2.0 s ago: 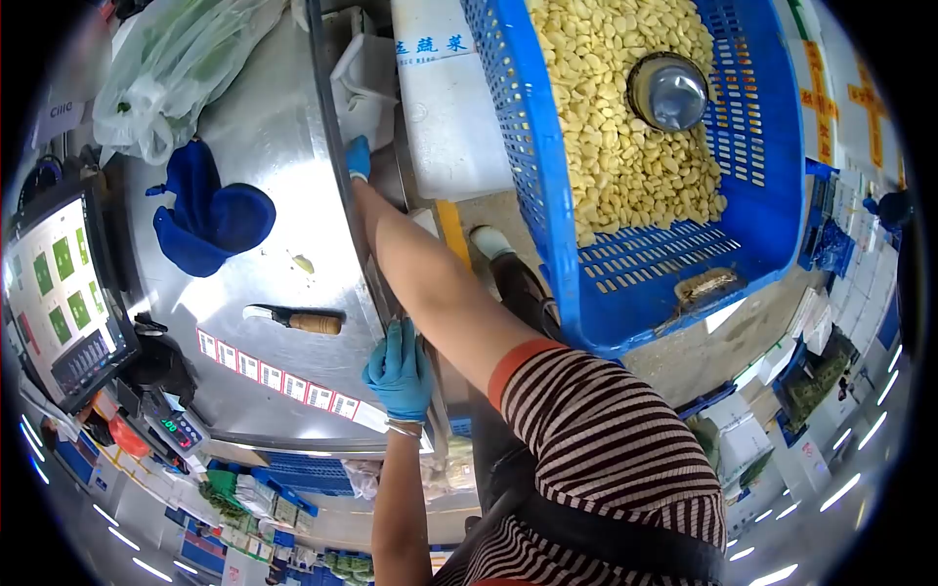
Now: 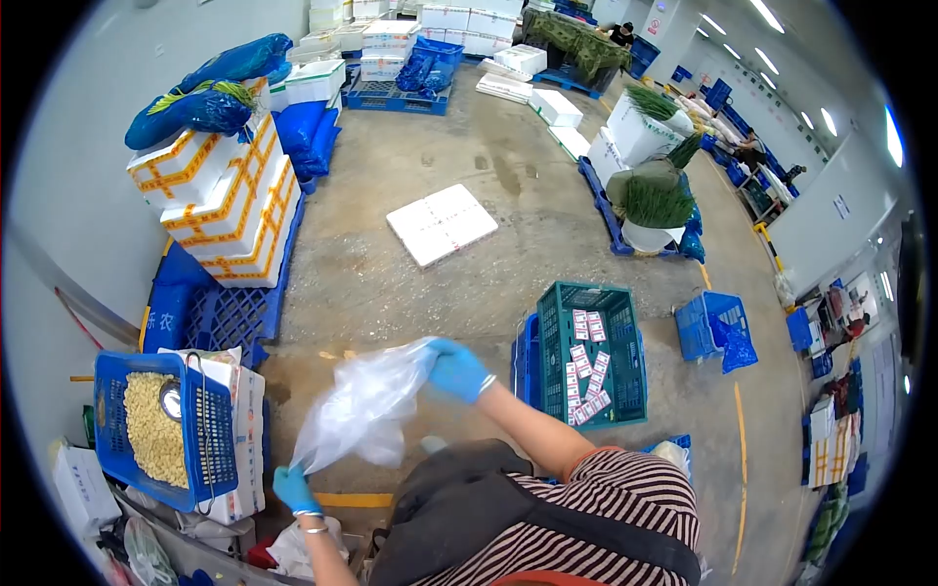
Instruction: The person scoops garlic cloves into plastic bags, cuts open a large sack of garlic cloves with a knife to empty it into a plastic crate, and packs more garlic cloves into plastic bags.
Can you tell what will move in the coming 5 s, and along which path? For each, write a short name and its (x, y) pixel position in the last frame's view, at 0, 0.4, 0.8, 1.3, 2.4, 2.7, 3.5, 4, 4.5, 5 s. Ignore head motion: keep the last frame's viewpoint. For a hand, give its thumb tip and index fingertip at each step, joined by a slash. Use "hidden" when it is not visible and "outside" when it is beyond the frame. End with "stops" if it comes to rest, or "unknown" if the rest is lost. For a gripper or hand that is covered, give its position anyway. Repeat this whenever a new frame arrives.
clear plastic bag: (363, 406) (387, 396) (299, 426) (221, 475) (128, 462) (106, 416) (135, 441) (83, 421) (81, 393) (128, 414)
small steel bowl: (171, 400) (171, 400) (171, 400) (171, 400) (171, 400) (171, 400) (171, 400) (177, 411) (182, 423) (188, 435)
left hand: (296, 462)/(296, 474) (348, 449)/(313, 431) (255, 464)/(250, 447) (200, 486)/(206, 489) (90, 493)/(81, 486) (71, 440)/(81, 440) (137, 480)/(134, 477) (59, 431)/(64, 424) (77, 419)/(81, 414) (147, 459)/(149, 460)
right hand: (422, 352)/(411, 353) (387, 344)/(383, 352) (299, 423)/(310, 415) (264, 426)/(238, 393) (166, 398)/(169, 388) (161, 406)/(166, 400) (162, 405)/(174, 404) (171, 405)/(161, 417) (134, 429)/(126, 423) (173, 420)/(178, 426)

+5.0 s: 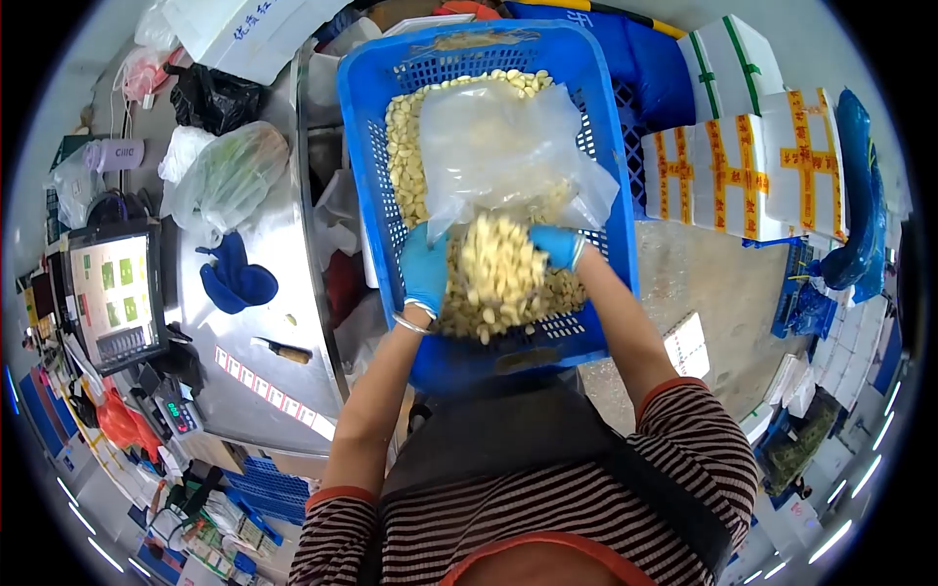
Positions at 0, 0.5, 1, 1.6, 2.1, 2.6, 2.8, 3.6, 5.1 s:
clear plastic bag: (506, 154) (489, 155) (484, 152) (502, 137) (482, 148) (492, 142) (501, 137) (475, 148) (465, 149)
small steel bowl: (498, 261) (505, 235) (513, 250) (483, 133) (469, 246) (488, 141) (468, 126) (476, 279) (490, 226)
left hand: (439, 233)/(436, 224) (423, 201)/(435, 193) (417, 219)/(421, 206) (442, 176)/(450, 167) (410, 197)/(417, 190) (432, 193)/(441, 191) (430, 170)/(442, 169) (402, 200)/(408, 194) (408, 210)/(415, 202)
right hand: (521, 249)/(509, 246) (542, 239)/(512, 209) (524, 253)/(525, 257) (527, 151)/(502, 110) (485, 250)/(476, 235) (519, 150)/(509, 128) (510, 139)/(484, 104) (480, 249)/(467, 248) (502, 212)/(488, 199)

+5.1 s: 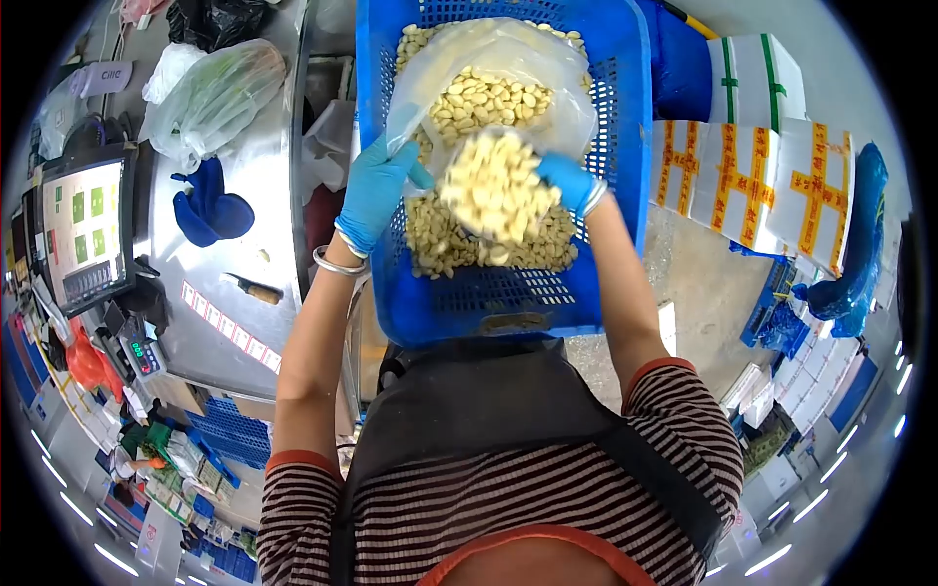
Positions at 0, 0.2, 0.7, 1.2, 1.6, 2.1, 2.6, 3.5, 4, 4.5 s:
clear plastic bag: (491, 91) (506, 94) (499, 75) (474, 104) (462, 91) (483, 100) (478, 108) (481, 100) (486, 107) (483, 428)
small steel bowl: (495, 179) (519, 78) (517, 156) (458, 244) (492, 87) (538, 209) (451, 240) (554, 154) (506, 248) hidden
left hand: (416, 146)/(424, 139) (447, 131)/(462, 133) (417, 52)/(444, 50) (392, 139)/(403, 153) (431, 115)/(449, 122) (405, 93)/(427, 100) (402, 118)/(422, 109) (406, 115)/(430, 114) (410, 139)/(425, 152) outside
right hand: (515, 165)/(499, 149) (551, 102)/(548, 69) (530, 177)/(533, 151) (485, 209)/(471, 205) (534, 101)/(527, 59) (558, 219)/(555, 199) (470, 231)/(461, 221) (572, 180)/(590, 128) (604, 139)/(592, 135) unknown

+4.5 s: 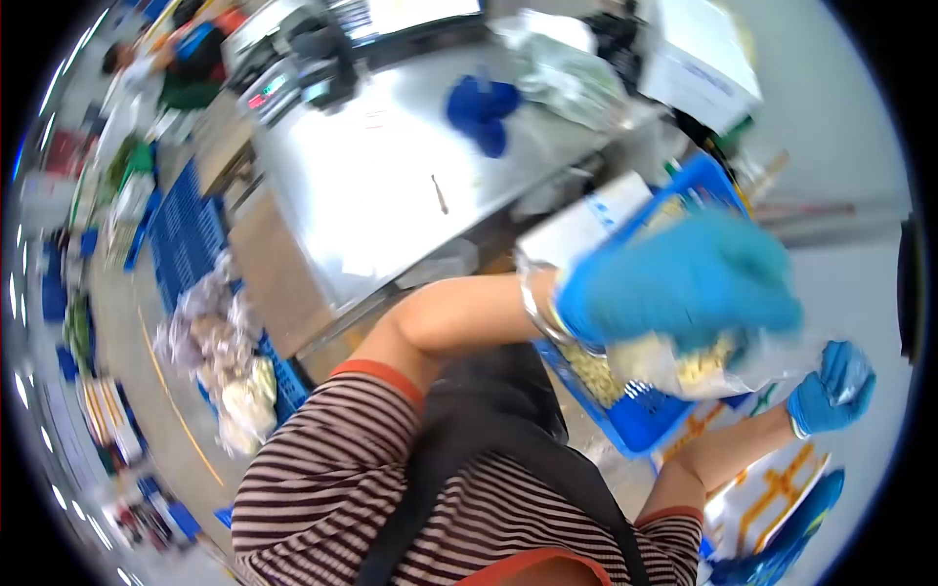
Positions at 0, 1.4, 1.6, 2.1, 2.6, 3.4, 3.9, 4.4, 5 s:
clear plastic bag: (703, 363) (266, 295) stops
small steel bowl: hidden hidden hidden hidden (578, 328) (695, 284) (628, 277) (657, 298) (254, 315)
left hand: (753, 311)/(765, 292) (225, 330)/(232, 332) (228, 344)/(230, 345) (235, 327)/(236, 320) (311, 287)/(323, 279) (574, 299)/(577, 258) (572, 302)/(572, 264) (473, 284)/(472, 245) (222, 324)/(217, 325)
right hand: (864, 363)/(846, 372) (250, 273)/(258, 259) (288, 296)/(296, 289) (314, 302)/(323, 301) (585, 312)/(594, 306) (689, 290)/(702, 289) (629, 294)/(626, 294) (668, 308)/(663, 294) (270, 304)/(270, 306)

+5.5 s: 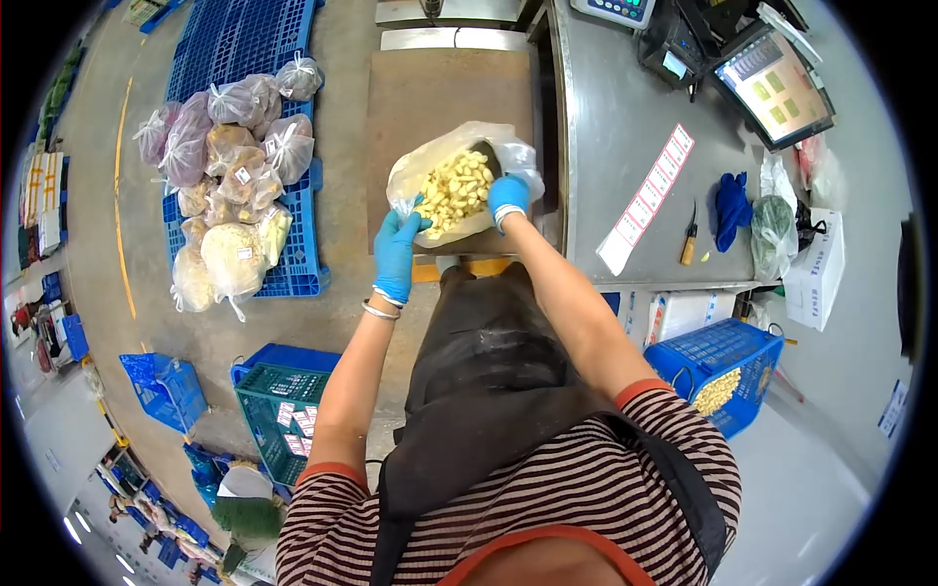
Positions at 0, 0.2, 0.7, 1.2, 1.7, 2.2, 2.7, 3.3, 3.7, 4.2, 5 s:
clear plastic bag: (460, 183) (465, 182) (462, 184) (458, 182) (458, 182) (458, 182) (458, 182) (458, 182) (465, 185) (467, 183) (480, 182)
small steel bowl: (472, 176) (484, 178) (489, 181) (552, 216) (712, 397) (676, 362) (704, 390) (600, 273) (474, 179) (486, 185) (563, 229)
left hand: (417, 215)/(418, 207) (416, 217)/(419, 214) (418, 232)/(414, 222) (425, 233)/(397, 212) (628, 269)/(634, 236) (694, 319)/(706, 296) (677, 319)/(688, 296) (437, 220)/(396, 209) (420, 215)/(414, 226) (422, 221)/(417, 224) (399, 230)/(394, 219)
right hand: (495, 183)/(495, 187) (509, 188)/(511, 193) (508, 187)/(507, 178) (569, 236)/(583, 197) (725, 389)/(725, 384) (672, 371)/(669, 369) (703, 405)/(702, 401) (625, 293)/(614, 288) (501, 186)/(502, 184) (509, 194)/(505, 192) (579, 241)/(566, 231)

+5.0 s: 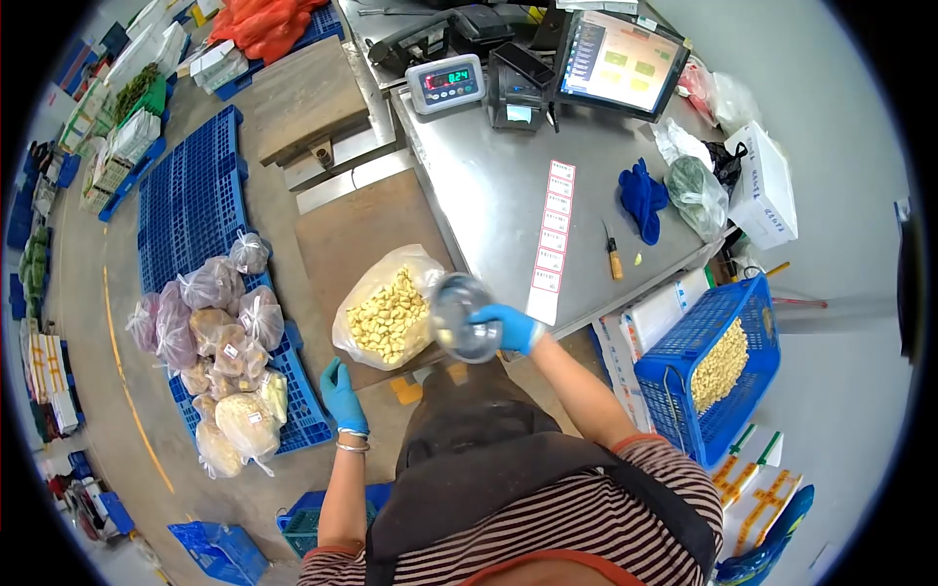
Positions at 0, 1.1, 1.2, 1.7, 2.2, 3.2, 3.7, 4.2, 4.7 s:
clear plastic bag: (390, 308) (371, 308) (358, 313) (360, 293) (376, 300) (382, 287) (387, 301) stops
left hand: (343, 367)/(339, 360) (355, 347)/(365, 348) (331, 349)/(341, 344) (380, 321)/(364, 293) (386, 355)/(380, 355) (376, 302)/(373, 277) (378, 341)/(373, 343) (420, 333)/(418, 327) (542, 297)/(543, 307)
right hand: (481, 320)/(469, 316) (399, 289)/(402, 293) (388, 286)/(386, 295) (378, 317)/(370, 314) (387, 271)/(389, 269) (381, 297)/(373, 295) (394, 276)/(394, 275) (454, 303)/(455, 279) (545, 311)/(546, 303)

